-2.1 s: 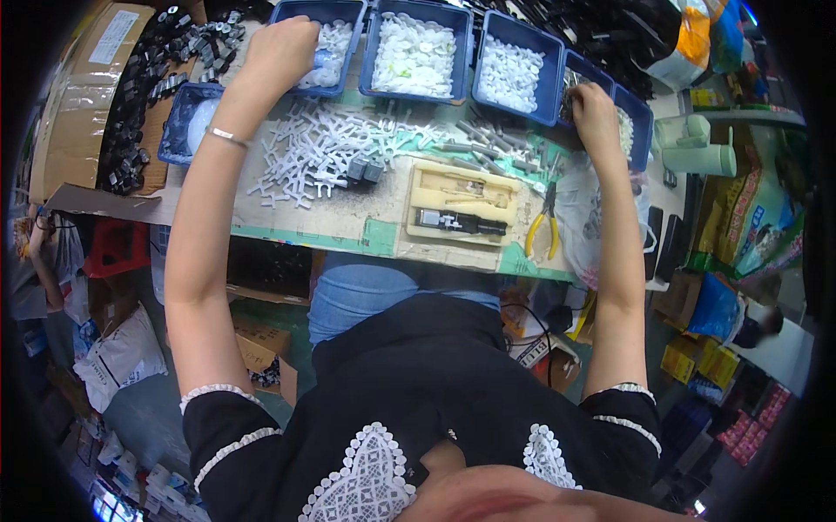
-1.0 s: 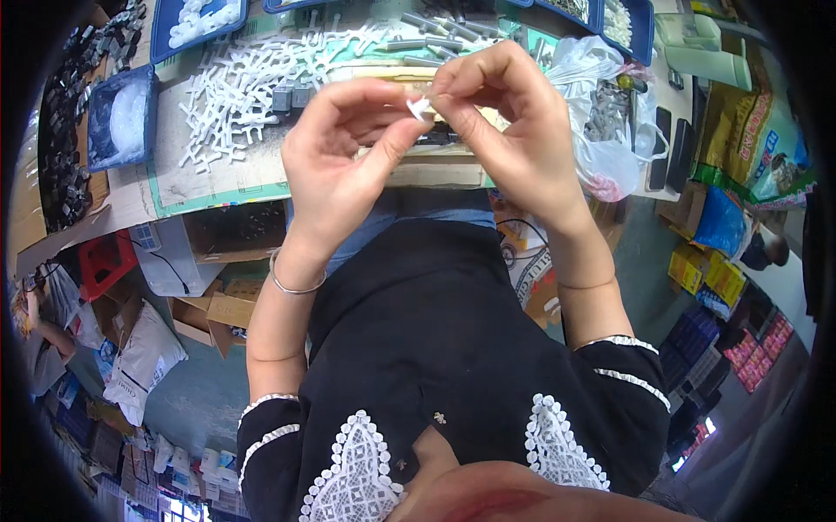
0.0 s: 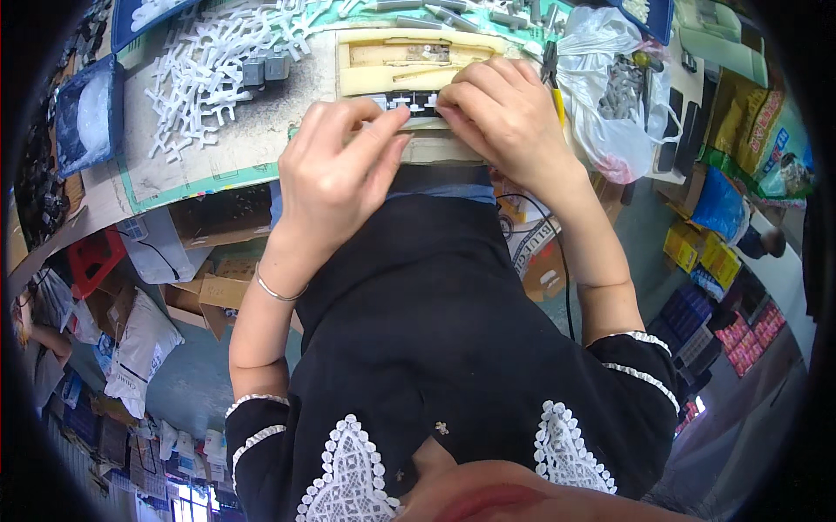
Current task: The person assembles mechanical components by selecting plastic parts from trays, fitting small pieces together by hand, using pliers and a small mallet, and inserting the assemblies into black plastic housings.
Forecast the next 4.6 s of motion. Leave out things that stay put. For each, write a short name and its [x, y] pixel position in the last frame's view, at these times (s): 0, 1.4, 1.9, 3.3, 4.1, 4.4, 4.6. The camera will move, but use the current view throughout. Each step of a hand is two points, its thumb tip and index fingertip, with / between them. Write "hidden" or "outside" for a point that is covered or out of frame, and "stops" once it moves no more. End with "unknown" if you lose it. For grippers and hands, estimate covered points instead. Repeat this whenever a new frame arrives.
small translucent plastic cap: hidden hidden outside [75, 152] [122, 106] [149, 88] [217, 70]
left hand: [395, 139]/[404, 110] [342, 11]/outside [334, 5]/outside [75, 165]/[73, 158] [88, 130]/[90, 122] [146, 104]/[144, 87] [215, 84]/[213, 69]
right hand: [449, 113]/[455, 102] [556, 50]/[551, 30] [527, 14]/outside [608, 77]/[623, 56] [673, 66]/[673, 58] [532, 8]/outside [508, 13]/outside

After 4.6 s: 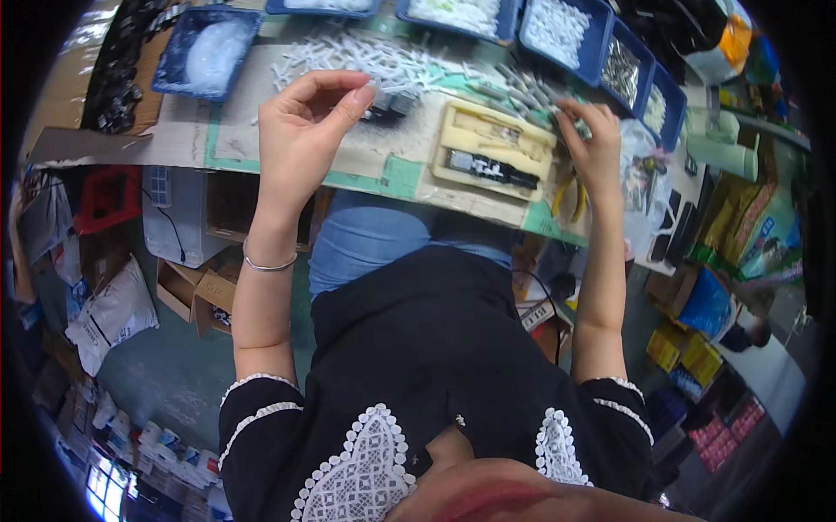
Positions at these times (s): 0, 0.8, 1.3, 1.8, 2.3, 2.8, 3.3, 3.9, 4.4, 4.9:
grey cylinder with white rod: hidden [520, 138] [508, 162] [521, 176] stops
small translucent plastic cap: [372, 82] [464, 129] [472, 152] [481, 162] hidden hidden hidden hidden hidden hidden
black plastic housing: hidden hidden hidden hidden hidden hidden outside [524, 9] [512, 94] [509, 89]
left hand: [369, 92]/[367, 80] [454, 137]/[454, 121] [458, 156]/[463, 144] [465, 187]/[481, 169] [471, 191]/[488, 174] [467, 75]/[479, 49] outside [538, 11]/[529, 5] outside unknown
right hand: [562, 117]/[562, 105] [531, 154]/[526, 124] [509, 190]/[512, 162] [527, 203]/[533, 187] [517, 202]/[521, 184] [595, 181]/[608, 169] [571, 173]/[582, 160] [545, 66]/[546, 37] [548, 123]/[545, 101] [557, 121]/[557, 109]

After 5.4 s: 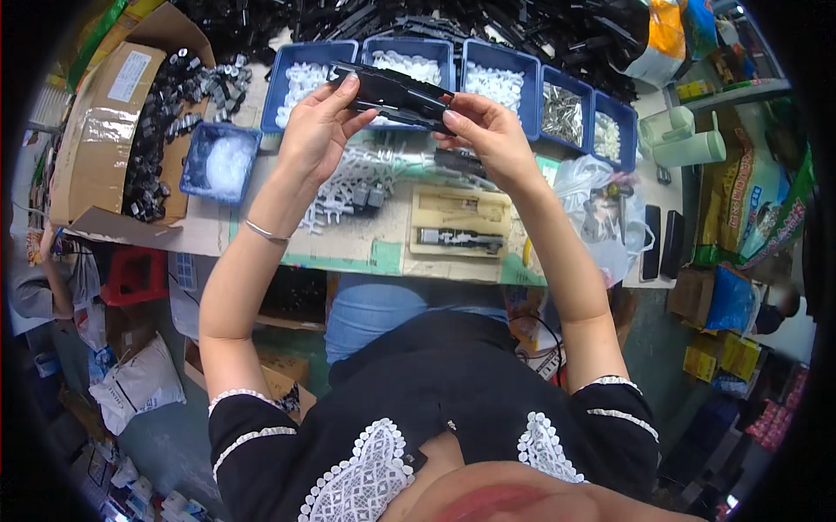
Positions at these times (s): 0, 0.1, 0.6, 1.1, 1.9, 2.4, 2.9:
black plastic housing: [392, 86] [390, 97] [341, 152] stops
black plastic housing: [400, 104] [395, 113] [480, 164] [442, 210] [466, 240] stops
small mallet with yellow and black head: [613, 191] [613, 191] [613, 191] [613, 191] [671, 195] [552, 226] [524, 233]
left hand: [352, 79]/[360, 85] [350, 94]/[357, 97] [317, 181]/[324, 172] [433, 248]/[438, 214] [443, 250]/[459, 232] [450, 248]/[454, 236] [453, 244]/[452, 239]
right hand: [445, 112]/[436, 101] [447, 124]/[439, 116] [511, 182]/[515, 173] [447, 293]/[452, 270] [659, 203]/[654, 205] [547, 243]/[546, 216] [523, 253]/[519, 241]

